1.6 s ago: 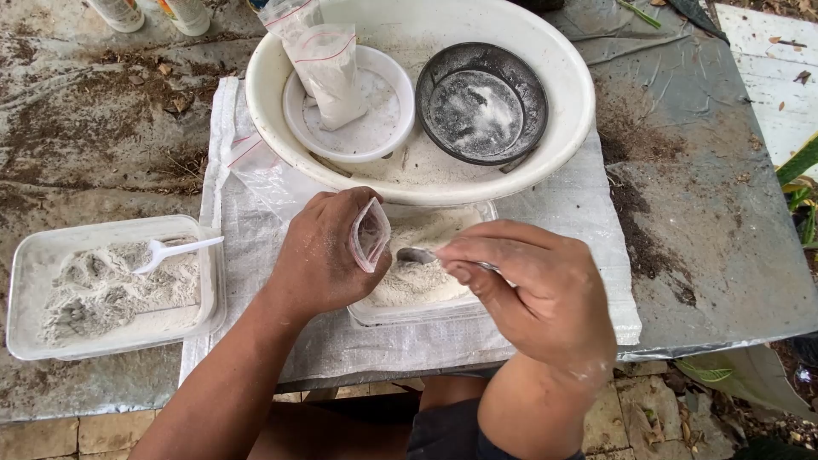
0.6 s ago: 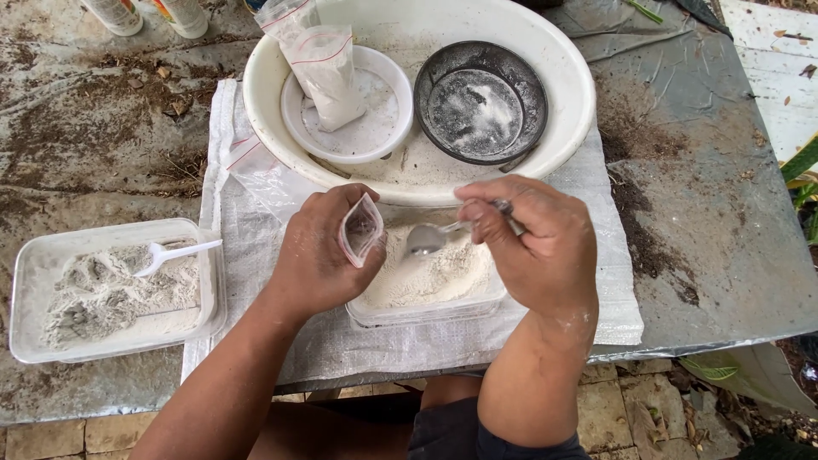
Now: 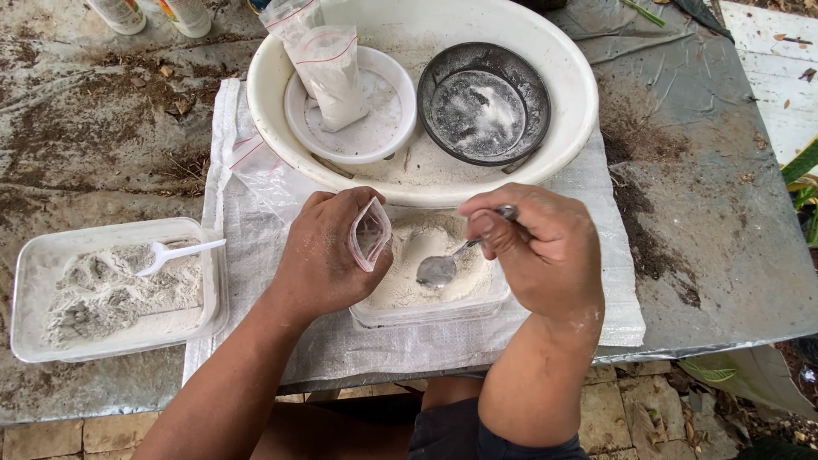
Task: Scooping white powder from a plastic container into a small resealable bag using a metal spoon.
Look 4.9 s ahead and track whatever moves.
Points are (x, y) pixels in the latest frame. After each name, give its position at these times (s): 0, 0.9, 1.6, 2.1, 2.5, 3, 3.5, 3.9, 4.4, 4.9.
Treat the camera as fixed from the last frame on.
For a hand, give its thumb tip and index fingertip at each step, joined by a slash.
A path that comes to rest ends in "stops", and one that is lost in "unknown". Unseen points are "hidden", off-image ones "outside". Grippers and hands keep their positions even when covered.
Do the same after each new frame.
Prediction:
metal spoon: (463, 248) (469, 214) (453, 217) (482, 209) (448, 210) (464, 208) (456, 214) (458, 215) (482, 205) (485, 206)
right hand: (477, 212)/(463, 213) (497, 179)/(484, 179) (466, 184)/(460, 184) (545, 150)/(523, 149) (497, 192)/(486, 179) (499, 180)/(489, 180) (472, 183)/(466, 183) (470, 180)/(468, 177) (566, 167)/(546, 156) (544, 171)/(527, 167)

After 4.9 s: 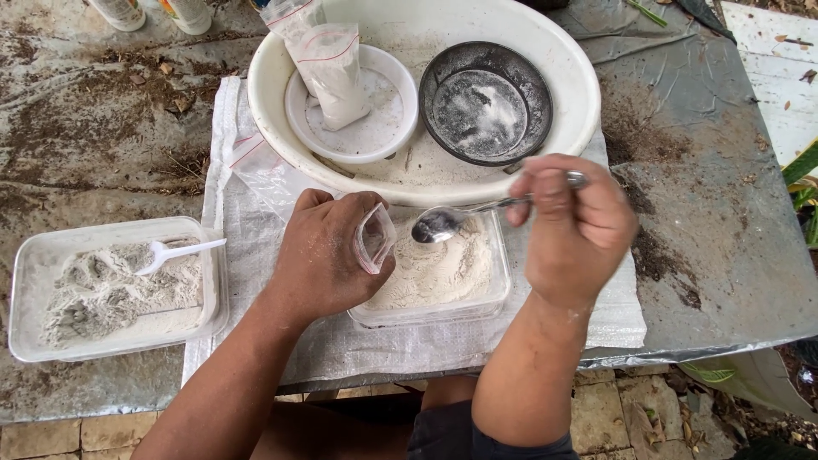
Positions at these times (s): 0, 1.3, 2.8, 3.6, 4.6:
metal spoon: (487, 207) (494, 205) (453, 222) (478, 211) (458, 213)
right hand: (548, 172)/(530, 168) (566, 156)/(551, 150) (467, 189)/(455, 194) (528, 165)/(509, 158) (477, 199)/(465, 199)

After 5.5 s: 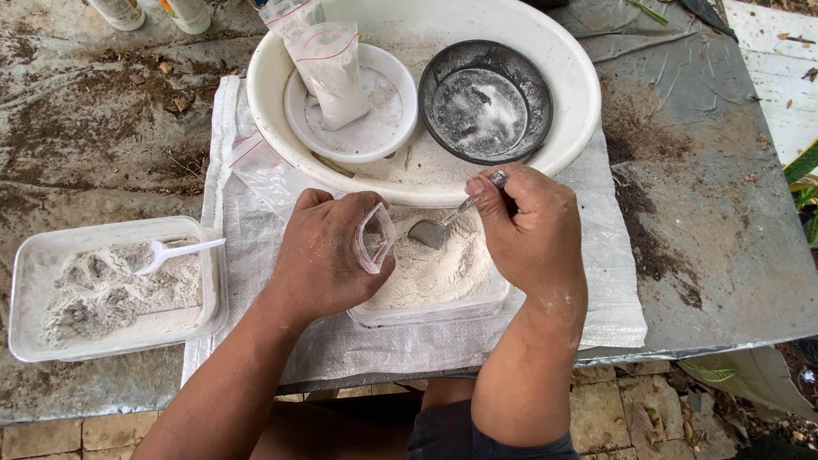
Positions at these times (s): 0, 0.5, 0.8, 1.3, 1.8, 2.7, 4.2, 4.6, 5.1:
metal spoon: (455, 213) (480, 209) (493, 208) (455, 212) (480, 206) (446, 216) (471, 205) (446, 225) (446, 219)
small clear resealable bag with red zip line: (374, 238) (373, 239) (374, 239) (373, 242) (291, 208) (369, 233) stops
left hand: (386, 252)/(381, 210) (387, 256)/(382, 210) (386, 254)/(383, 210) (387, 254)/(382, 207) (337, 199)/(314, 165) (381, 248)/(374, 203) stops
right hand: (479, 172)/(477, 194) (536, 164)/(508, 173) (587, 162)/(555, 176) (538, 217)/(509, 210) (530, 173)/(509, 183) (465, 185)/(457, 198) (527, 180)/(504, 188) (461, 192)/(454, 207) (464, 188)/(460, 200)

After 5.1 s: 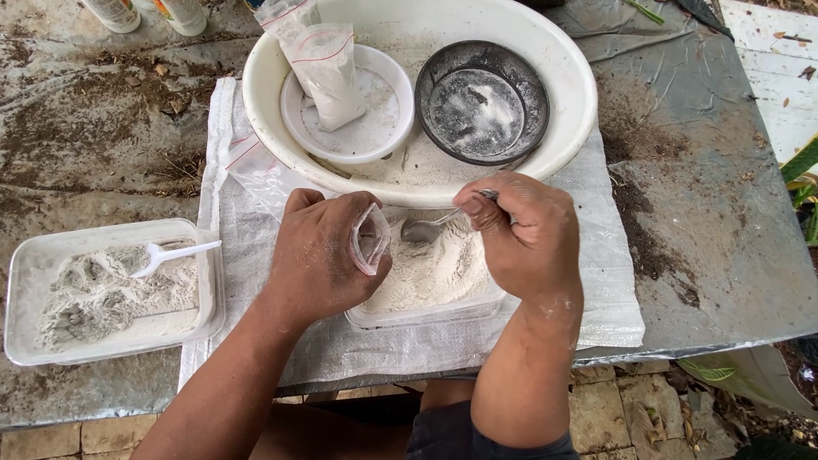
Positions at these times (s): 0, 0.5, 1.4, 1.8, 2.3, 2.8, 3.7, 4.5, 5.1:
metal spoon: (442, 220) (464, 213) (470, 210) (442, 220) (431, 221) (439, 225) (441, 219) (495, 204) (472, 211)
right hand: (460, 188)/(456, 200) (501, 171)/(483, 188) (525, 185)/(503, 194) (459, 191)/(454, 204) (449, 209)/(446, 217) (455, 197)/(450, 209) (458, 181)/(451, 194) (586, 161)/(555, 178) (559, 202)/(525, 205)

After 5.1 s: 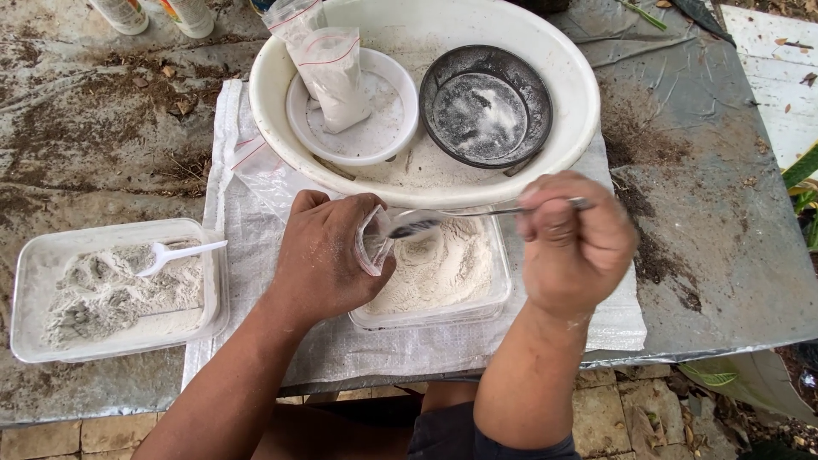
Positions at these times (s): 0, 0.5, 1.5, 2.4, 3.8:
metal spoon: (476, 213) (450, 220) (429, 220) (448, 220) (477, 210)
right hand: (562, 205)/(529, 207) (467, 188)/(462, 198) (468, 223)/(457, 221) (469, 189)/(463, 199) (563, 167)/(533, 183)

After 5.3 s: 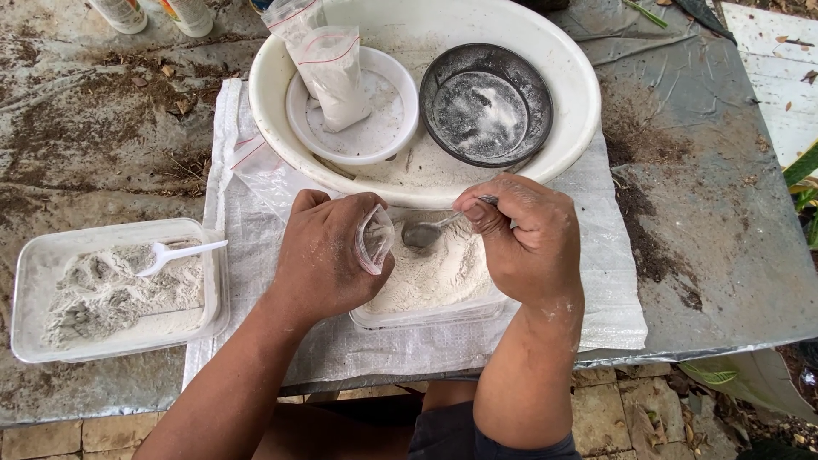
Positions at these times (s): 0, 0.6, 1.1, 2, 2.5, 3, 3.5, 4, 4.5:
metal spoon: (446, 221) (478, 212) (430, 214) (446, 217) (446, 222) (480, 213) (454, 205) (475, 206) (444, 220)
right hand: (462, 193)/(455, 205) (540, 168)/(509, 183) (479, 203)/(464, 208) (464, 191)/(457, 201) (464, 186)/(459, 199) (539, 165)/(511, 182) (534, 168)/(504, 180) (538, 189)/(512, 195) (464, 190)/(456, 203)

